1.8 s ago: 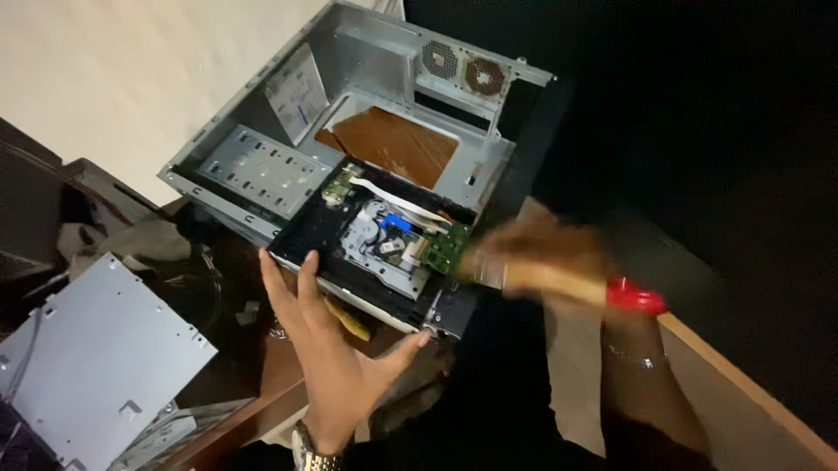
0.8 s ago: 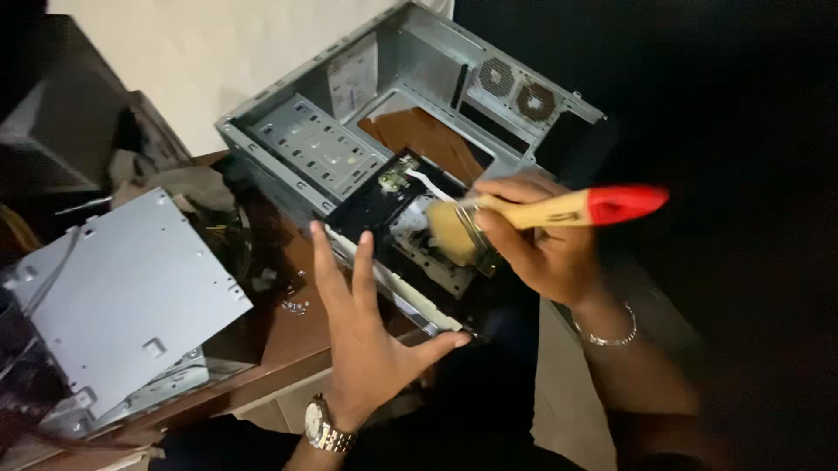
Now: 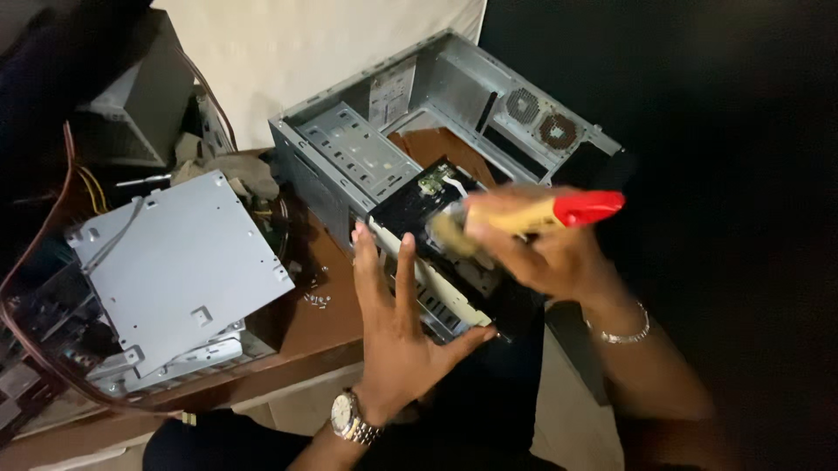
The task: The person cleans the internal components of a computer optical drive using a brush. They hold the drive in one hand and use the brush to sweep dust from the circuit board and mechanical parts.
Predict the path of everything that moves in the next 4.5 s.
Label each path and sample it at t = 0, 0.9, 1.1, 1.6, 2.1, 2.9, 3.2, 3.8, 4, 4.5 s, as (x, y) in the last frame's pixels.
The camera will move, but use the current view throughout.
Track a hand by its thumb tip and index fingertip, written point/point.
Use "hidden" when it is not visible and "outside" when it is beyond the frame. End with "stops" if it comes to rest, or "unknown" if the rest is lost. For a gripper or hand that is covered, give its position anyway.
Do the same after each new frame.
paintbrush with red-tipped wooden handle: (521, 220) (539, 211) (528, 216) (527, 223) (473, 180) (475, 113) (491, 106) (523, 105) (514, 137) (533, 168)
opened black optical drive with green circuit board: (449, 245) (453, 238) (452, 236) (455, 235) (471, 245) (471, 239) stops
left hand: (492, 332)/(409, 240) (491, 329)/(413, 239) (491, 328)/(413, 236) (490, 325)/(417, 239) (494, 326)/(437, 244) stops
right hand: (468, 239)/(464, 240) (490, 217)/(485, 214) (487, 223)/(485, 218) (486, 233)/(478, 229) (451, 205)/(432, 189) (459, 144)/(448, 132) (480, 117)/(487, 111) (497, 138)/(497, 143) (491, 162)/(502, 175) (511, 189)/(510, 197)

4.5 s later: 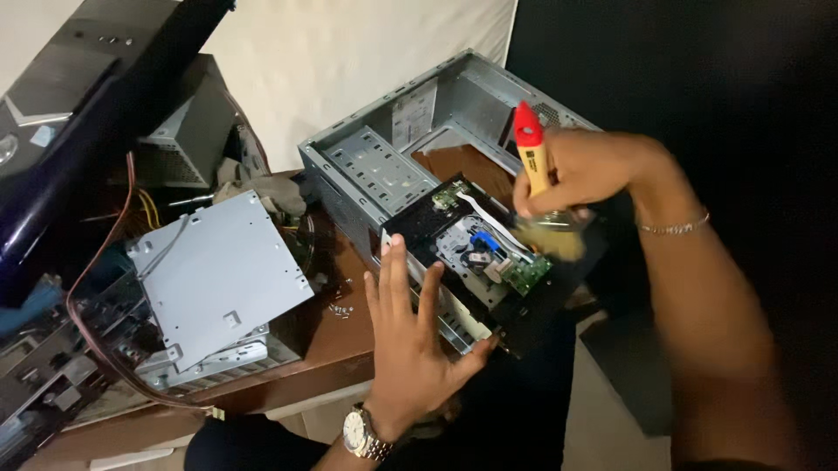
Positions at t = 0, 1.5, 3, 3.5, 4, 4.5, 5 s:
paintbrush with red-tipped wooden handle: (540, 181) (493, 217) (616, 275) (641, 263) (674, 216) (656, 239) (536, 170)
left hand: (493, 337)/(439, 259) (496, 341)/(411, 257) (496, 333)/(466, 266) (495, 335)/(466, 269) (510, 343)/(463, 276) (472, 325)/(433, 256) (479, 318)/(446, 287)
right hand: (518, 202)/(519, 210) (458, 251)/(464, 258) (574, 289)/(557, 268) (592, 282)/(575, 257) (613, 211)/(610, 190) (593, 233)/(586, 224) (508, 175)/(507, 180)

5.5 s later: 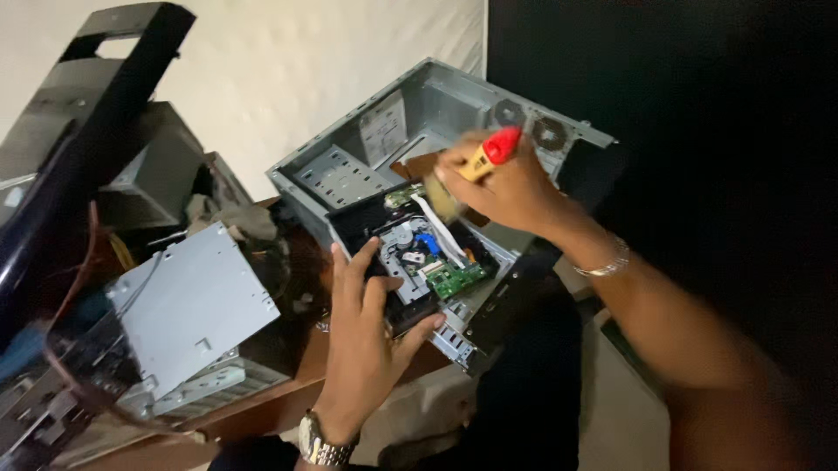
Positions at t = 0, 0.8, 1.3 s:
paintbrush with red-tipped wooden handle: (471, 169) (428, 86) (438, 131)
opened black optical drive with green circuit board: (409, 258) (422, 251) (410, 230)
left hand: (439, 316)/(400, 287) (445, 316)/(409, 284) (436, 302)/(406, 268)
right hand: (445, 177)/(446, 179) (406, 94)/(415, 106) (408, 161)/(452, 164)

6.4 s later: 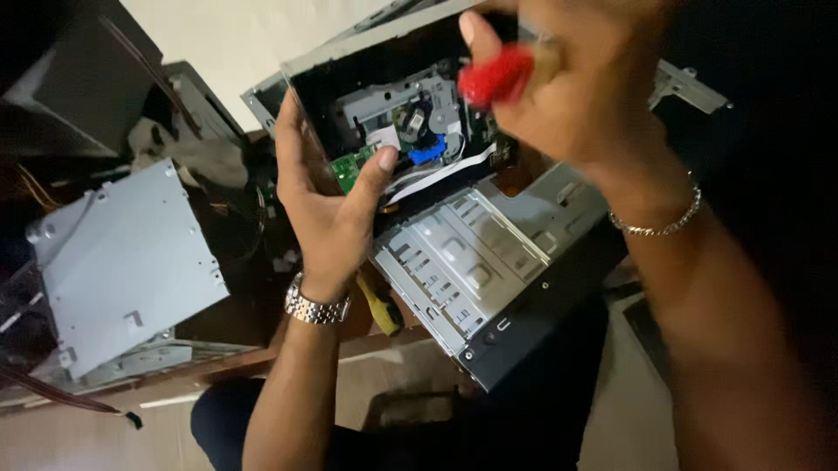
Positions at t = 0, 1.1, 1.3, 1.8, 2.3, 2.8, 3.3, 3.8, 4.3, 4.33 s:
paintbrush with red-tipped wooden handle: (540, 60) (427, 196) (426, 194) (431, 192) (437, 181) (481, 145) (457, 160) (453, 171) (478, 120) (479, 120)
left hand: (386, 152)/(295, 92) (345, 152)/(290, 98) (335, 154)/(290, 101) (338, 154)/(293, 99) (340, 147)/(290, 98) (350, 155)/(288, 106) (354, 161)/(291, 112) (360, 177)/(299, 125) stops
right hand: (472, 35)/(476, 54) (383, 174)/(395, 163) (409, 180)/(400, 163) (404, 175)/(402, 168) (403, 152)/(420, 154) (428, 122)/(443, 119) (403, 134)/(410, 127) (366, 165)/(403, 158) (413, 114)/(462, 133) (414, 113)/(467, 130)

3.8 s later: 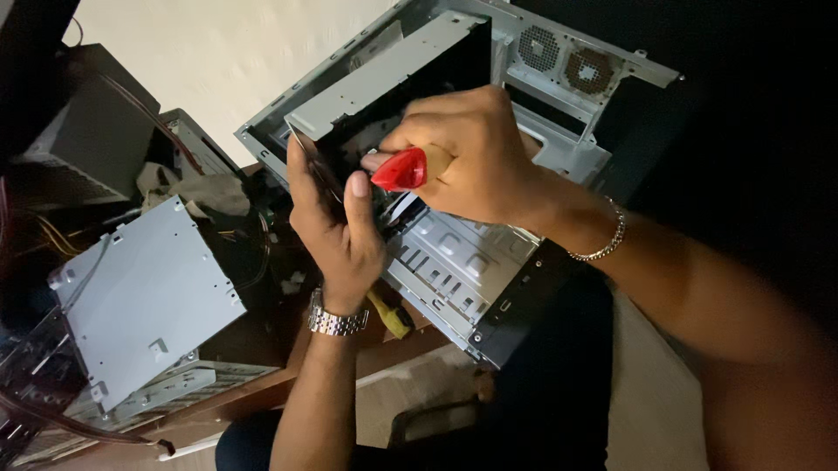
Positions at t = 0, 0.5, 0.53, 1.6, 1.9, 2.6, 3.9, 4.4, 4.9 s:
paintbrush with red-tipped wooden handle: (436, 162) (453, 117) (454, 117) (436, 143) (459, 107) (553, 30) (574, 277) (564, 261) (574, 259)
opened black optical drive with green circuit board: (384, 118) (379, 123) (379, 122) (380, 115) (387, 119) (398, 146) (476, 214) (476, 223) (477, 241)
left hand: (354, 184)/(293, 144) (358, 182)/(294, 144) (358, 181)/(294, 144) (356, 184)/(293, 146) (356, 182)/(296, 144) (294, 141)/(320, 136) (407, 273)/(426, 171) (416, 288)/(426, 172) (414, 300)/(427, 195)
right hand: (359, 168)/(391, 157) (394, 121)/(440, 130) (395, 120)/(444, 127) (375, 148)/(424, 159) (397, 127)/(455, 134) (484, 30)/(480, 48) (509, 248)/(523, 225) (503, 211)/(539, 192) (503, 231)/(525, 199)

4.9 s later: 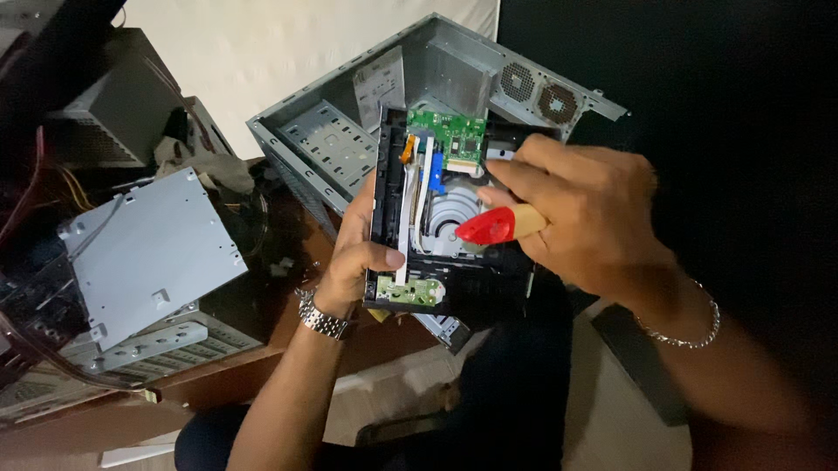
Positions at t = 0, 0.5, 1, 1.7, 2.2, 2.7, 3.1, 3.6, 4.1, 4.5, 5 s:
paintbrush with red-tipped wooden handle: (526, 220) (517, 269) (528, 216) (525, 257) (540, 198) (570, 178) (548, 224) (581, 200) (595, 193) (566, 225) (589, 199)
left hand: (400, 255)/(416, 174) (399, 254)/(420, 164) (404, 257)/(419, 163) (404, 254)/(422, 172) (402, 248)/(423, 169) (408, 239)/(420, 158) (405, 245)/(418, 164) (405, 247)/(416, 166) (407, 247)/(409, 155) (407, 253)/(421, 169) (406, 248)/(423, 168)
right hand: (475, 196)/(493, 173) (472, 235)/(483, 223) (482, 185)/(502, 174) (485, 243)/(491, 229) (502, 184)/(520, 188) (502, 176)/(509, 158) (496, 203)/(495, 200) (520, 167)/(522, 161) (528, 171)/(526, 176) (515, 253)/(501, 224) (528, 239)/(521, 231)

